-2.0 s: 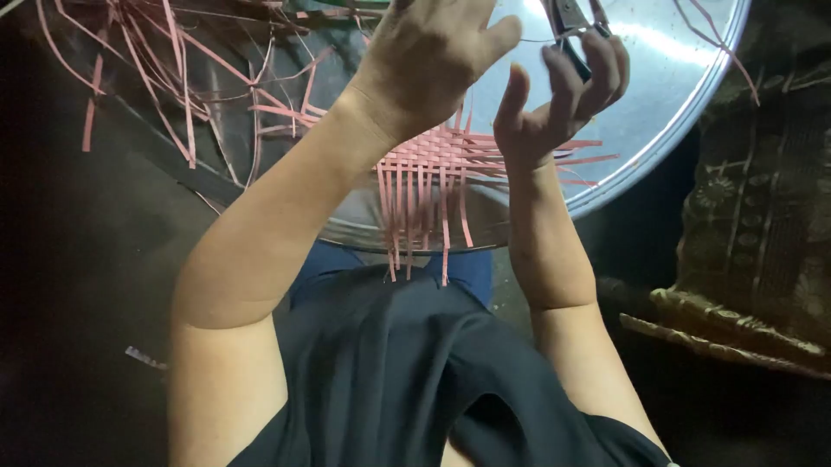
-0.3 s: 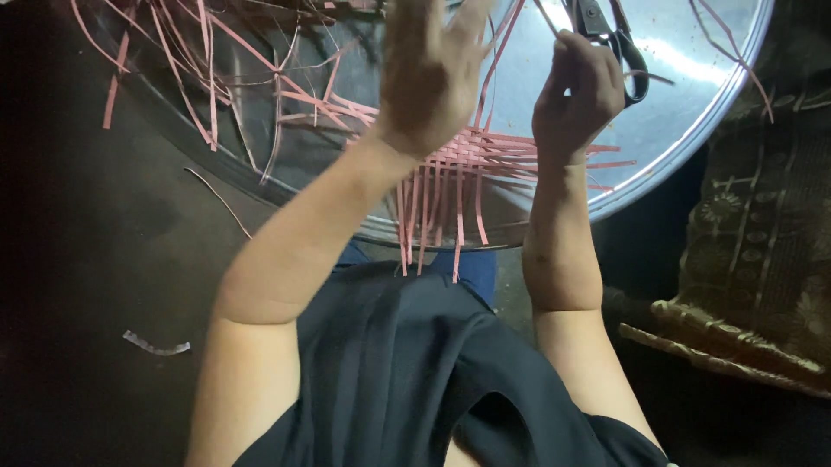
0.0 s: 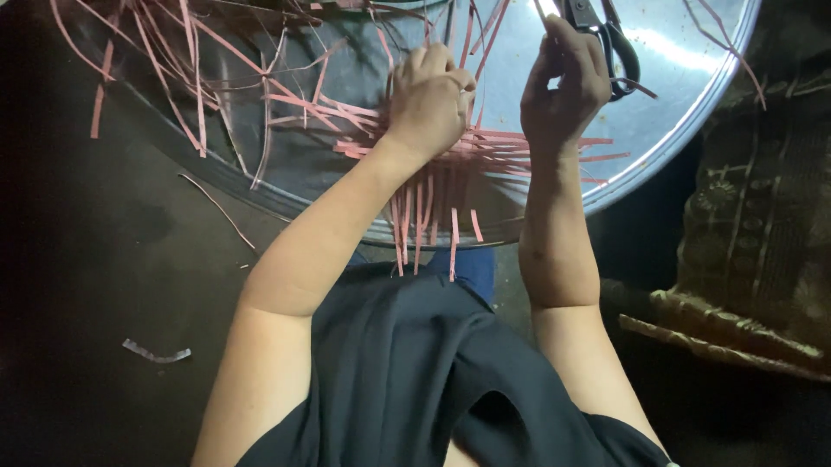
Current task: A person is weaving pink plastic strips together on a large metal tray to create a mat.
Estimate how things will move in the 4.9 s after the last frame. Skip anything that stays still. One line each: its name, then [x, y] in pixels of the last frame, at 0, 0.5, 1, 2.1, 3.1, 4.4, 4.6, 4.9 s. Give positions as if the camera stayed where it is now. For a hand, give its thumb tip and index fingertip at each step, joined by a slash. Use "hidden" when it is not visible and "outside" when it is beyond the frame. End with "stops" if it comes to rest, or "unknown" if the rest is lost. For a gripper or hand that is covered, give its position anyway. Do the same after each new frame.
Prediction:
pink plastic strip: [548, 26] [521, 62] [532, 131] [518, 137] [506, 125] [509, 121] stops
left hand: [462, 93]/[467, 91] [466, 101]/[459, 84] [461, 96]/[463, 98] [474, 97]/[467, 97] [442, 92]/[466, 79] [452, 99]/[446, 109] stops
right hand: [550, 39]/[549, 24] [522, 68]/[518, 63] [526, 130]/[522, 126] [506, 131]/[508, 134] [505, 124]/[487, 119] [497, 117]/[500, 108] [508, 126]/[509, 122] [511, 117]/[507, 116]

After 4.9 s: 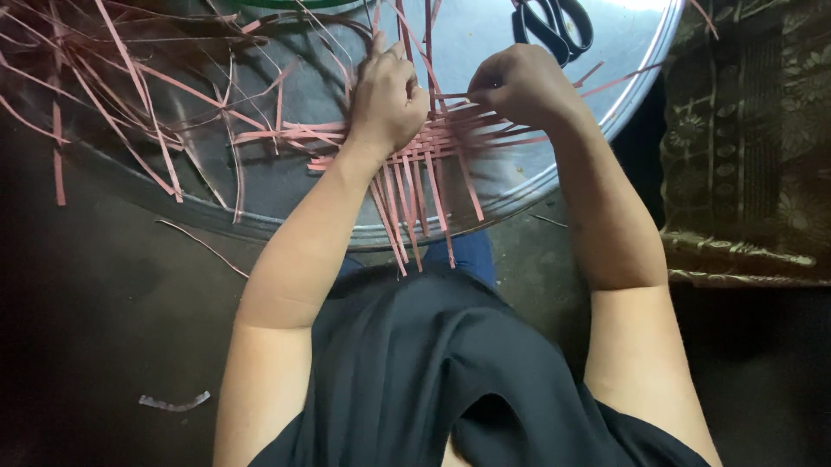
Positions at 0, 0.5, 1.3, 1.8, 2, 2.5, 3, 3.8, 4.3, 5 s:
woven pink mat: [415, 137] [413, 136] [410, 139] [410, 136] [411, 136] [397, 137] stops
pink plastic strip: [478, 96] [468, 92] [516, 115] [520, 116] [524, 116] [528, 118] [527, 115] [524, 117] stops
left hand: [414, 90]/[407, 101] [411, 82]/[406, 99] [405, 55]/[415, 49] [399, 29]/[397, 30] [420, 20]/[419, 25] [415, 9]/[412, 26] [390, 43]/[397, 63] [380, 49]/[393, 62] [394, 91]/[398, 86] [394, 90]/[391, 105]
right hand: [474, 95]/[471, 95] [446, 84]/[440, 81] [436, 105]/[430, 99] [433, 102]/[429, 101] [434, 101]/[432, 101] [432, 101]/[431, 97] [428, 99]/[432, 98] [428, 98]/[432, 97] [424, 98]/[427, 99] [418, 102]/[425, 97]

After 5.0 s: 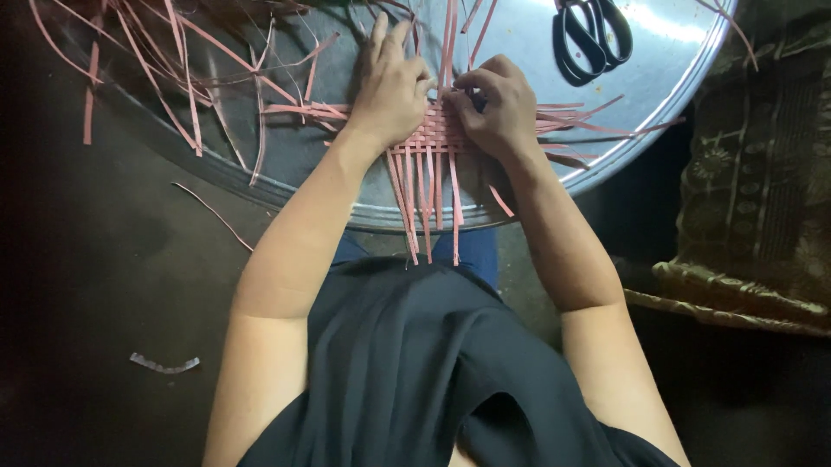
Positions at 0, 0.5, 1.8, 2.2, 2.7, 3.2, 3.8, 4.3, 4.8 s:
pink plastic strip: [548, 121] [546, 127] [538, 127] [535, 129] stops
left hand: [426, 78]/[421, 92] [407, 64]/[403, 77] [415, 48]/[414, 76] [422, 47]/[418, 81] [421, 49]/[415, 70] [423, 48]/[428, 71] [408, 64]/[411, 78] [411, 78]/[413, 75] [405, 77]/[397, 83]
right hand: [448, 92]/[456, 88] [444, 95]/[453, 90] [433, 87]/[432, 87] [431, 91]/[431, 90] [432, 87]/[433, 89] [431, 89]/[431, 87] [428, 88]/[431, 88] [433, 89]/[428, 86] [418, 98]/[423, 88]

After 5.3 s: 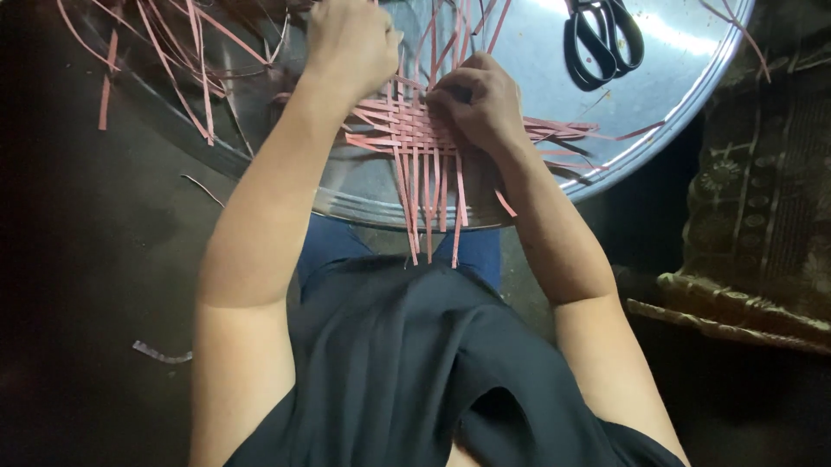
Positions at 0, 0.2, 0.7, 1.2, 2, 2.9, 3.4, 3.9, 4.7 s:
woven pink mat: [423, 128] [423, 126] [424, 126] [426, 129] [424, 130] [430, 131] [434, 128] [434, 130] [439, 122]
pink plastic strip: [530, 130] [530, 128] [531, 129] [530, 133] [514, 128] [508, 112] [496, 105] [449, 99] [449, 92]
left hand: [399, 34]/[385, 42] [400, 34]/[390, 29] [410, 43]/[408, 48] [393, 51]/[387, 65] [388, 68]/[407, 69] [396, 84]/[389, 93] [361, 87]/[352, 101] [318, 88]/[311, 98] [416, 132]/[398, 80]
right hand: [427, 93]/[435, 88] [430, 91]/[437, 88] [433, 90]/[438, 86] [434, 81]/[438, 72] [415, 86]/[405, 83] [405, 102]/[408, 91] [402, 105]/[408, 93] [404, 107]/[411, 93] [447, 99]/[463, 68]

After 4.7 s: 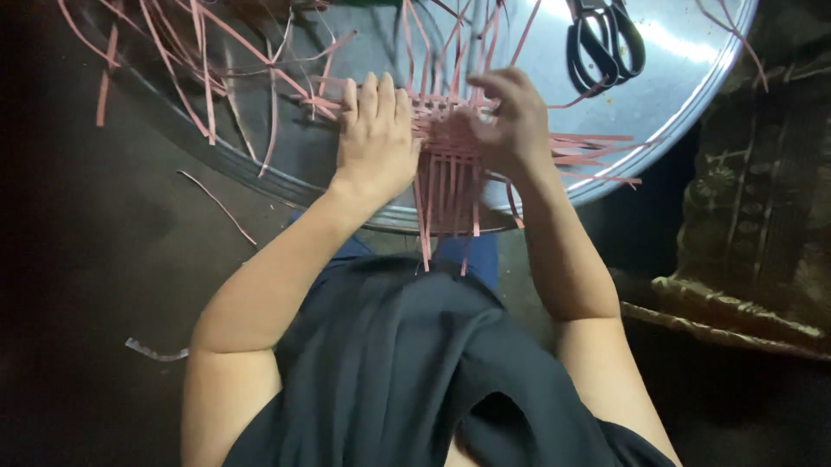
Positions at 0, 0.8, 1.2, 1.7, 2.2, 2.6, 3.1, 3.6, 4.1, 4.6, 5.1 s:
left hand: [418, 141]/[401, 90] [445, 126]/[435, 79] [445, 118]/[437, 101] [446, 115]/[435, 114] [437, 113]/[430, 104] [450, 134]/[448, 111] [465, 160]/[474, 108] [462, 162]/[472, 115] [460, 163]/[476, 123] [462, 162]/[475, 121] [437, 117]/[444, 90]
right hand: [450, 111]/[466, 80] [448, 139]/[463, 93] [449, 139]/[461, 104] [458, 138]/[460, 113] [511, 108]/[536, 74] [476, 163]/[505, 119] [508, 163]/[514, 123] [504, 165]/[509, 110] [494, 167]/[503, 109] [485, 155]/[497, 110] [496, 150]/[522, 107]

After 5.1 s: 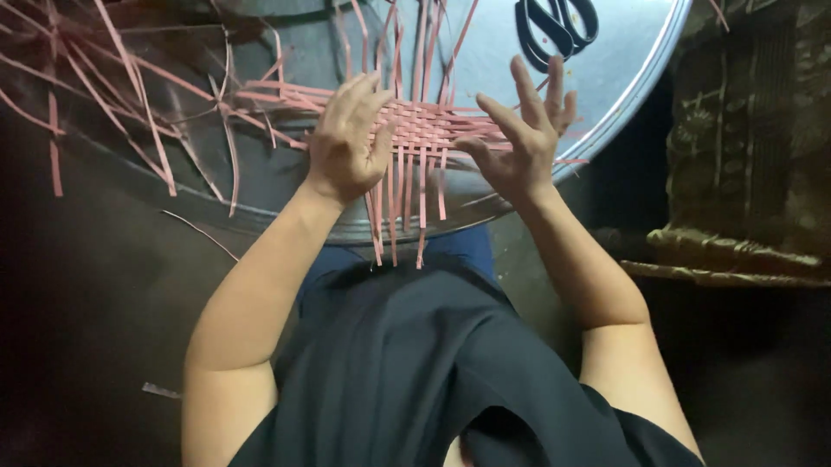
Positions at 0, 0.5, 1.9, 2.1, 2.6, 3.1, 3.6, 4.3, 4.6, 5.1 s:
woven pink mat: [406, 126] [391, 133] [391, 133] [391, 133] [391, 133] [391, 133] [391, 133] [366, 127] [370, 130] [380, 138]
pink plastic strip: hidden hidden outside outside outside [393, 2] outside [424, 14] [420, 19] [494, 56]
left hand: [390, 122]/[391, 94] [210, 88]/[219, 88] unknown
right hand: [456, 143]/[473, 97] [433, 66]/[441, 30] outside outside outside [395, 4]/outside outside [427, 16]/[426, 20] [425, 24]/[419, 21] [495, 58]/[496, 46]

